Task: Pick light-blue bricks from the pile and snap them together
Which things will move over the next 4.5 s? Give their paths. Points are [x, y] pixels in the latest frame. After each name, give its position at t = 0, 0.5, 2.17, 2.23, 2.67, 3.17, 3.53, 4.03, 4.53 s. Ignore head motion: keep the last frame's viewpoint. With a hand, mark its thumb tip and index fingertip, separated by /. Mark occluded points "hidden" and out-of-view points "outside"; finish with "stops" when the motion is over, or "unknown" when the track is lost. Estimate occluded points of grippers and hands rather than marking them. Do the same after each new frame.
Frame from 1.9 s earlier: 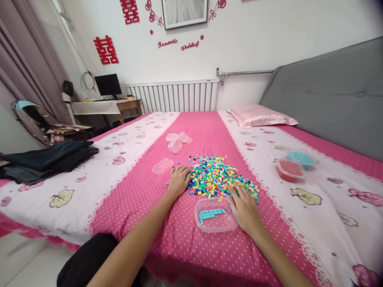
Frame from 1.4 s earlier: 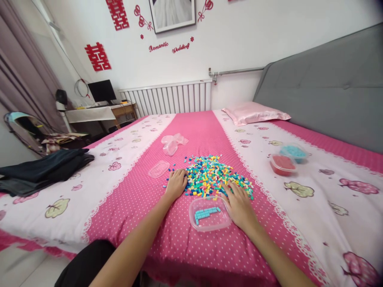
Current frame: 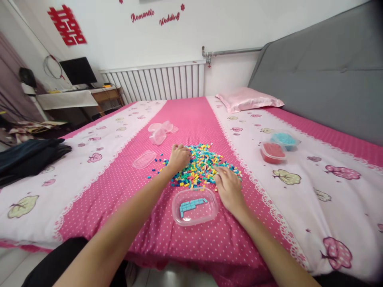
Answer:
clear plastic tub with light-blue bricks: [194, 206] [198, 194] [198, 210] stops
left hand: [195, 157]/[193, 151] [198, 166]/[199, 167] [194, 170]/[193, 175] stops
right hand: [217, 175]/[212, 168] [197, 212]/[193, 180] unknown

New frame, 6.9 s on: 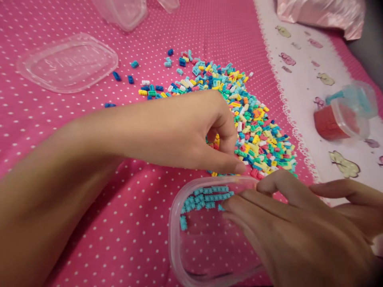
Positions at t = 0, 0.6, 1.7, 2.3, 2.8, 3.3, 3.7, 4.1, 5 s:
left hand: [238, 165]/[217, 170] [241, 180]/[207, 178] [239, 180]/[207, 178] [235, 178]/[207, 180] [234, 176]/[210, 179] [231, 175]/[208, 178] [232, 176]/[206, 176] [232, 176]/[207, 177] [231, 174]/[207, 180]

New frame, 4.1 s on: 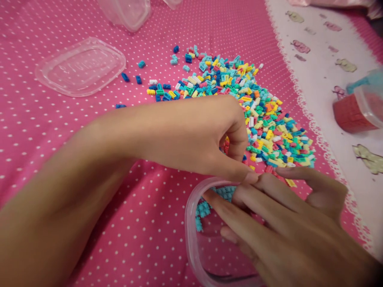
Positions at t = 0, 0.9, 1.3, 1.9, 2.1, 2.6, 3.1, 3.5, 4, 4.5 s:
clear plastic tub with light-blue bricks: [236, 233] [235, 233] [235, 233] [249, 224] [249, 224] [249, 215] [249, 214] [246, 221] [249, 224] [244, 226]
left hand: [248, 173]/[221, 175] [246, 171]/[221, 177] [248, 176]/[222, 176] [267, 198]/[248, 224] [223, 222]/[232, 269] [207, 195]/[209, 229] [207, 192]/[207, 218] [190, 202]/[185, 225] [186, 204]/[189, 221] [192, 201]/[198, 211]

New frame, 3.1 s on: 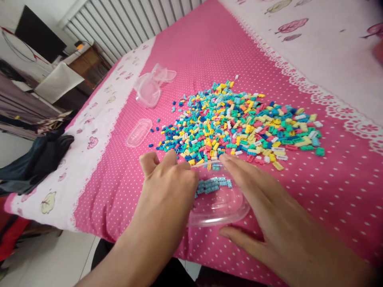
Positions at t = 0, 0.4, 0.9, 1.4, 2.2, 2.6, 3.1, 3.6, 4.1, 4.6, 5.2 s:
clear plastic tub with light-blue bricks: [213, 193] [209, 197] [209, 198] stops
left hand: [189, 182]/[187, 196] [180, 188]/[177, 201] [184, 192]/[183, 202] [183, 189]/[186, 195] [188, 187]/[191, 192] [188, 186]/[189, 192] [191, 191]/[196, 191] [204, 189]/[202, 191] [203, 188]/[203, 192] [206, 183]/[207, 191] [203, 189]/[197, 192]
right hand: [227, 212]/[224, 164] [229, 213]/[222, 169] [233, 211]/[222, 169] [236, 209]/[221, 169] [235, 208]/[221, 168] [234, 207]/[220, 167] [237, 206]/[220, 167] [239, 207]/[221, 167] stops

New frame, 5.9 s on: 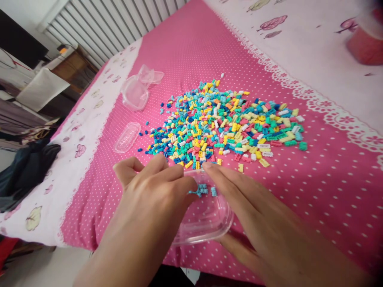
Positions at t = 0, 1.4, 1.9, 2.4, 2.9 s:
clear plastic tub with light-blue bricks: [195, 206] [209, 200] [213, 202] [217, 207] [223, 212]
left hand: [193, 187]/[188, 196] [209, 92]/[205, 111] [204, 170]/[211, 162] [207, 187]/[211, 170] [199, 187]/[212, 177]
right hand: [230, 214]/[204, 172] [290, 197]/[246, 148] [291, 135]/[287, 142] [264, 162]/[265, 170] unknown

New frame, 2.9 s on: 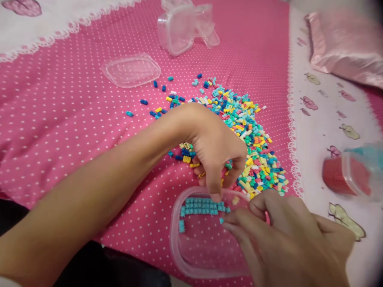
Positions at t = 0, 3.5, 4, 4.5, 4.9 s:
clear plastic tub with light-blue bricks: [214, 233] [218, 240] stops
left hand: [205, 198]/[222, 195] [209, 190]/[225, 198] [207, 194]/[225, 198] [207, 186]/[223, 193] [212, 195]/[223, 192]

